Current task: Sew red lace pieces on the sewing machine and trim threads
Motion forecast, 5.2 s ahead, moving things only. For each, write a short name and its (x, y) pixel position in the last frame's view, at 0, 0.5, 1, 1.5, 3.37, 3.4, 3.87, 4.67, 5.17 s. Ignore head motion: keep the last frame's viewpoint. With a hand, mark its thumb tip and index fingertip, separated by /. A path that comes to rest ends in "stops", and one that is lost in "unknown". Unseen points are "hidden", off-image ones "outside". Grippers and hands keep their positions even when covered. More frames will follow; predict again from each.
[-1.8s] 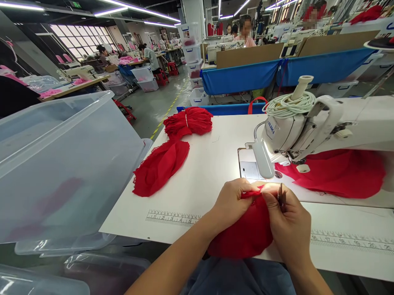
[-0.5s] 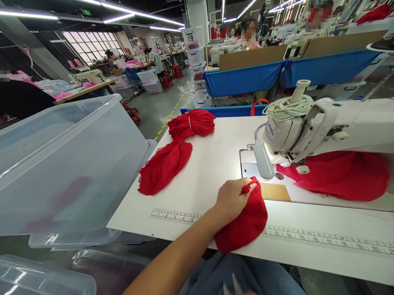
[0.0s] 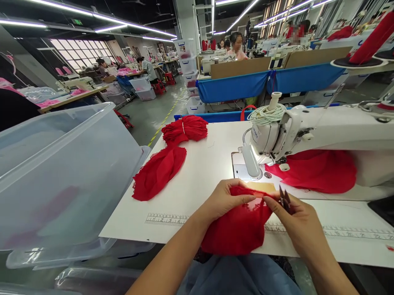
red lace fabric piece: (239, 224) (241, 227) (243, 229) (240, 225) (233, 237) (232, 237) (224, 228) (229, 235) (240, 235)
thread snips: (285, 201) (286, 201) (295, 196) (278, 212) (282, 209) (280, 208) (275, 209) (268, 212) (271, 209)
left hand: (260, 198)/(253, 198) (259, 198)/(252, 201) (260, 209)/(259, 199) (254, 186)/(251, 192) (260, 207)/(261, 189) (259, 208)/(260, 189) (238, 197)/(244, 182) (231, 204)/(244, 180) (239, 198)/(233, 202)
right hand: (264, 200)/(262, 197) (265, 194)/(268, 198) (271, 193)/(274, 195) (271, 211)/(267, 201) (263, 209)/(265, 197) (260, 203)/(261, 198) unknown

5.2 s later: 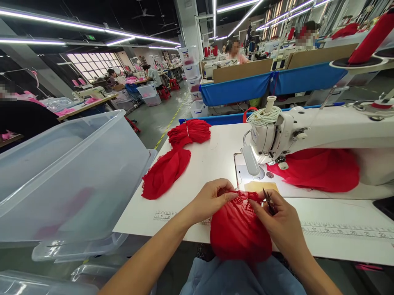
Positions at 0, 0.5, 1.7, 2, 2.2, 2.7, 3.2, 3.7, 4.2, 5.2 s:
red lace fabric piece: (240, 229) (233, 225) (256, 229) (251, 226) (252, 225) (254, 227) (254, 228) (255, 227) stops
thread snips: (270, 204) (283, 248) (304, 214) (297, 219) (298, 219) (299, 217) (298, 215) (299, 213) (299, 208) (296, 206)
left hand: (239, 194)/(234, 199) (236, 184)/(232, 191) (250, 181)/(244, 188) (244, 181)/(241, 188) (246, 183)/(242, 187) (255, 182)/(244, 188) (253, 182)/(243, 187) (246, 181)/(254, 184) (264, 194)/(257, 188) (263, 190)/(257, 193)
right hand: (251, 199)/(257, 205) (249, 228)/(253, 210) (281, 206)/(281, 211) (277, 210)/(276, 217) (279, 209)/(281, 222) (281, 210)/(277, 211) (282, 208)/(278, 208) (284, 205)/(281, 209) (281, 199)/(278, 207) (280, 192)/(276, 189)

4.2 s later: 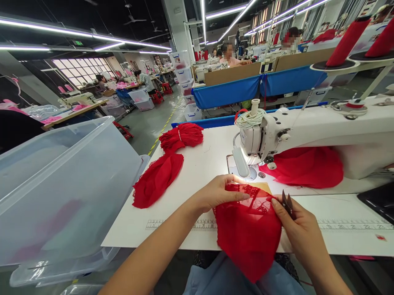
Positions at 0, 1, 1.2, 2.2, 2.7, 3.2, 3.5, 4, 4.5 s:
red lace fabric piece: (249, 230) (249, 229) (247, 233) (247, 226) (248, 223) (248, 219) (244, 218) stops
thread snips: (288, 207) (286, 206) (272, 204) (301, 191) (325, 200) (302, 199) (266, 203) (260, 196) hidden
left hand: (253, 196)/(248, 190) (253, 192)/(249, 195) (259, 195)/(257, 197) (251, 182)/(241, 186) (255, 190)/(237, 184) (247, 180)/(234, 185) (245, 180)/(236, 185) (248, 180)/(243, 185) (245, 178)/(235, 187)
right hand: (271, 199)/(269, 207) (270, 193)/(266, 190) (259, 194)/(253, 190) (285, 181)/(282, 189) (304, 186)/(304, 196) (287, 190)/(293, 193) (258, 200)/(258, 200) (252, 192)/(254, 197) (257, 185)/(257, 188)

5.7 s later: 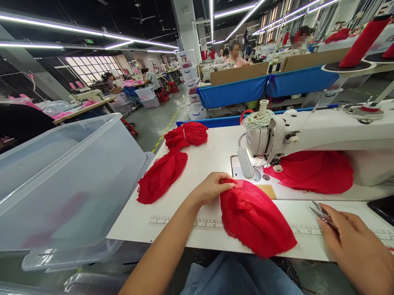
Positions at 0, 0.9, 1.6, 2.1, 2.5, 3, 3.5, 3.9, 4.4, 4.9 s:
red lace fabric piece: (255, 220) (272, 230) (254, 211) (256, 211) (257, 210) (255, 211) (251, 210) (251, 208) (251, 209) (249, 205)
thread snips: (326, 217) (343, 221) stops
left hand: (237, 186)/(237, 187) (261, 220)/(255, 203) (260, 197)/(260, 194) (262, 195)/(262, 192) (263, 195)/(261, 198) (264, 197)/(259, 199) (260, 196)/(255, 201) (260, 193)/(250, 199) (262, 196)/(256, 202) (253, 183)/(246, 196)
right hand: (319, 219)/(316, 206) (265, 193)/(261, 202) (270, 202)/(267, 199) (270, 198)/(268, 194) (270, 192)/(271, 201) (269, 193)/(268, 202) (259, 196)/(258, 208) (263, 194)/(264, 204) (263, 193)/(270, 213) (264, 193)/(277, 216)

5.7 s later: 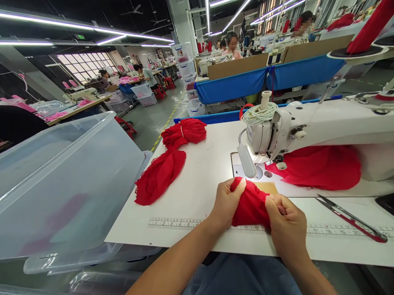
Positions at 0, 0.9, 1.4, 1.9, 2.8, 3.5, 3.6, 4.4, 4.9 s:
red lace fabric piece: (251, 205) (266, 212) (257, 205) (255, 207) (248, 213) (249, 212) (251, 215) (259, 218) (254, 213)
thread snips: (352, 219) (352, 219) (349, 225) (275, 199) (265, 196) (298, 211) (300, 212) (289, 241) (318, 232)
left hand: (247, 179)/(242, 194) (264, 194)/(263, 200) (254, 182)/(249, 190) (254, 184)/(250, 190) (256, 189)/(255, 192) (254, 193)/(254, 196) (262, 206)/(260, 205) (260, 197)/(242, 218) (254, 186)/(255, 203)
right hand: (266, 198)/(284, 218) (279, 188)/(267, 196) (333, 223)/(338, 217) (272, 196)/(263, 190) (244, 193)/(249, 203) (277, 195)/(277, 209) (278, 200)/(283, 218) (279, 225)/(282, 243) (285, 217)/(282, 210)

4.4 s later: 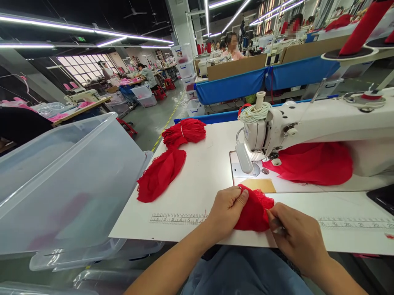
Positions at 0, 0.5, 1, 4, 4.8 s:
red lace fabric piece: (254, 210) (249, 205) (251, 205) (246, 200) (249, 199)
thread snips: (280, 229) (307, 220) (280, 200) hidden (274, 191)
left hand: (254, 190)/(238, 210) (249, 179)/(250, 196) (247, 172)/(240, 188) (247, 178)/(246, 191) (250, 178)/(251, 184)
right hand: (273, 216)/(275, 231) (278, 209)/(276, 203) (265, 191)/(272, 207) unknown

